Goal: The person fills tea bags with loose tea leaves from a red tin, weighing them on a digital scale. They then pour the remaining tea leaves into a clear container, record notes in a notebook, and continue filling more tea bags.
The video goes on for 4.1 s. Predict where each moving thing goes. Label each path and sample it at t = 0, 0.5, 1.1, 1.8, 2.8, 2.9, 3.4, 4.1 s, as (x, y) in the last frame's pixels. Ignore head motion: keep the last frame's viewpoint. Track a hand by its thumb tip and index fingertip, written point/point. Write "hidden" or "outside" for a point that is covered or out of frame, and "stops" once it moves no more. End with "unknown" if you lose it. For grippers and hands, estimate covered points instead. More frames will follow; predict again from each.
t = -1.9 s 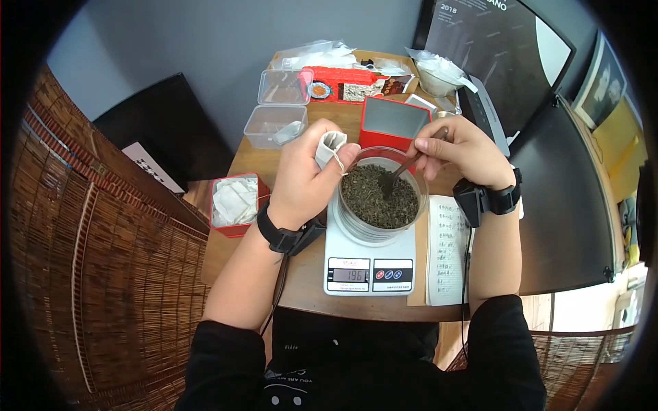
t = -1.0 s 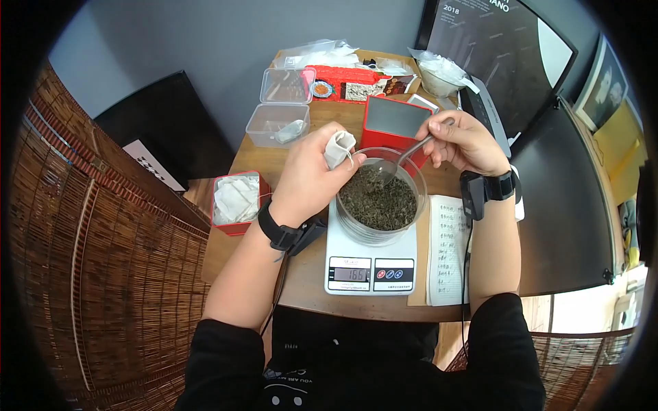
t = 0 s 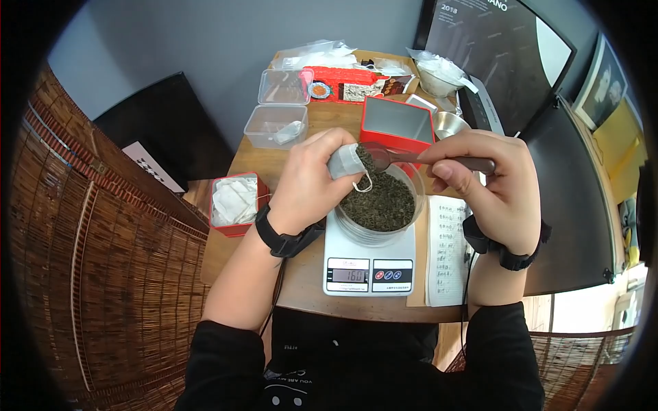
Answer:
dark long-handled spoon: (416, 158) (438, 174) (401, 178) (411, 166) (412, 147) (417, 141) (414, 133) (417, 160)
white drawstring tea bag: (345, 161) (347, 168) (339, 167) (314, 134) (334, 145) (335, 147) (343, 154) (337, 152)
left hand: (355, 171)/(351, 151) (357, 179)/(359, 156) (364, 177)/(359, 158) (343, 134)/(330, 140) (357, 154)/(337, 148) (355, 155)/(338, 146) (347, 164)/(344, 144) (354, 163)/(350, 148)
right hand: (435, 164)/(427, 157) (461, 196)/(457, 181) (433, 207)/(426, 188) (415, 158)/(414, 161) (438, 113)/(422, 128) (449, 107)/(431, 120) (447, 113)/(427, 121) (430, 184)/(433, 165)

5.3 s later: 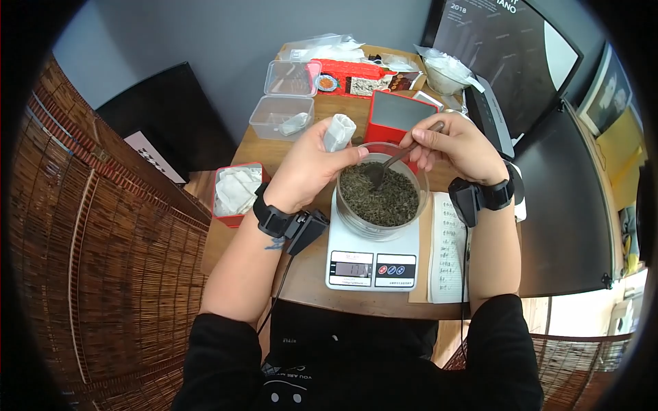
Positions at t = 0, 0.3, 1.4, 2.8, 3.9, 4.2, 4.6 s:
dark long-handled spoon: (403, 153) (409, 147) (427, 143) (431, 162) (381, 200) (366, 210) (366, 210)
white drawstring tea bag: (338, 134) (342, 135) (346, 145) (325, 152) (385, 175) (401, 184) (410, 193)
left hand: (366, 152)/(356, 141) (361, 149)/(351, 134) (363, 157)/(356, 139) (323, 132)/(357, 162) (412, 126)/(437, 191) (427, 143)/(438, 128) (419, 176)/(426, 167)
right hand: (413, 131)/(404, 147) (428, 119)/(413, 134) (449, 151)/(444, 144) (429, 171)/(427, 161) (444, 188)/(454, 155) (451, 182)/(460, 173) (452, 185)/(456, 177)

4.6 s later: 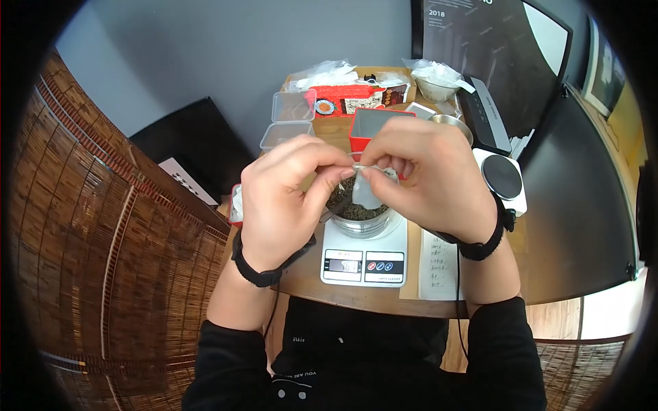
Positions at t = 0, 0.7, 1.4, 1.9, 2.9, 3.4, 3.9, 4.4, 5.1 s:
white drawstring tea bag: (369, 189) (319, 164) (279, 146) stops
left hand: (344, 168)/(343, 160) (258, 106)/(258, 103) (297, 239)/(297, 227) (320, 197)/(322, 181) (287, 267)/(293, 235) (286, 268)/(286, 236) (280, 255)/(279, 226) (279, 246)/(283, 216) (254, 265)/(265, 236)
right hand: (374, 172)/(375, 164) (390, 169)/(378, 145) (387, 185)/(375, 162) (381, 190)/(368, 167) (380, 201)/(369, 179) (384, 209)/(377, 184) (383, 212)/(373, 188) (376, 215)/(366, 193) (376, 217)/(366, 197)

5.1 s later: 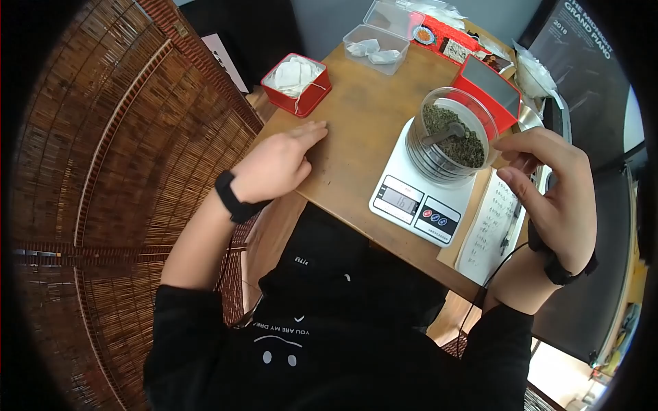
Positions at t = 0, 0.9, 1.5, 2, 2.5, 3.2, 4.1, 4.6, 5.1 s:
white drawstring tea bag: hidden hidden hidden hidden hidden hidden hidden (337, 82) (455, 37)
small red tin of empty tea bags: (296, 84) (296, 84) (296, 84) (296, 84) (296, 84) (340, 96) (357, 96) stops
left hand: (296, 163)/(322, 134) (311, 176)/(312, 139) (334, 241)/(343, 196) (335, 200)/(344, 163) (277, 183)/(292, 169) (316, 106)/(316, 85) (348, 57)/(348, 52) (329, 94)/(327, 87) (447, 23)/(434, 26)
right hand: (500, 174)/(502, 148) (363, 271)/(353, 249) (336, 241)/(323, 207) (351, 252)/(323, 214) (375, 258)/(336, 229) (521, 105)/(470, 77) (492, 144)/(456, 125) (497, 135)/(465, 115) (491, 136)/(467, 123)

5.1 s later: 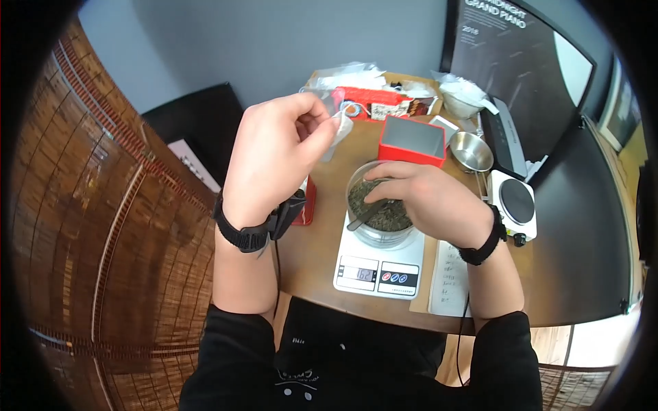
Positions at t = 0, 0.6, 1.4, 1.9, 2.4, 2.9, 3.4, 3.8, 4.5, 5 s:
dark long-handled spoon: (367, 215) (367, 215) (367, 215) (367, 215) (367, 215) (396, 207) (422, 153) (400, 154) (412, 168) (409, 168)
white drawstring tea bag: (337, 132) (386, 162) (385, 168) (392, 171) (359, 138) (339, 160) (348, 161) stops
left hand: (327, 124)/(318, 131) (361, 155)/(373, 142) (385, 190)/(412, 119) (396, 188)/(404, 160) (384, 155)/(362, 142) (359, 159)/(345, 148) (354, 159)/(341, 152) (353, 160)/(341, 154) (364, 162)/(344, 156) (363, 164)/(345, 156)
right hand: (403, 197)/(377, 197) (382, 182)/(375, 151) (403, 176)/(406, 166) (390, 198)/(401, 185) (377, 236)/(371, 211) (382, 211)/(378, 202) (454, 137)/(443, 132) (422, 141)/(415, 137) (417, 142)/(417, 154) (419, 145)/(412, 156)

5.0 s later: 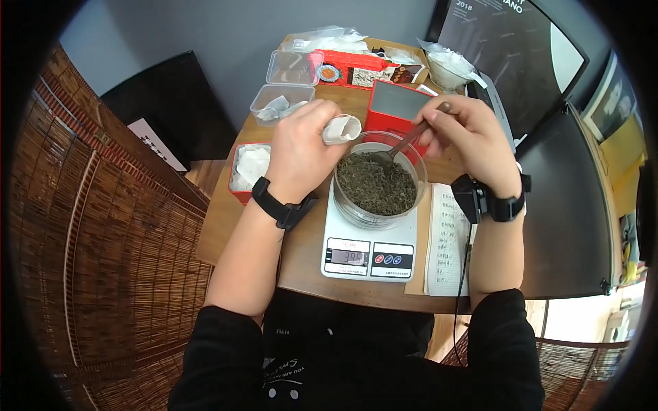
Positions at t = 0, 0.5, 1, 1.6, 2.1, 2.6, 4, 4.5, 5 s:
dark long-handled spoon: (409, 138) (397, 161) (395, 151) (395, 144) (415, 114) (419, 111) (429, 129) (448, 121) (465, 133)
left hand: (355, 131)/(334, 122) (355, 130)/(334, 123) (352, 131)/(336, 122) (352, 130)/(332, 121) (342, 133)/(333, 118) (348, 132)/(333, 120) (365, 134)/(346, 128) (366, 137)/(348, 129) (356, 130)/(336, 121)
right hand: (426, 112)/(415, 124) (415, 143)/(413, 150) (410, 120)/(401, 138) (416, 111)/(404, 126) (456, 86)/(436, 94) (457, 91)/(435, 96) (462, 136)/(450, 120) (487, 130)/(470, 116) (493, 117)/(479, 119)

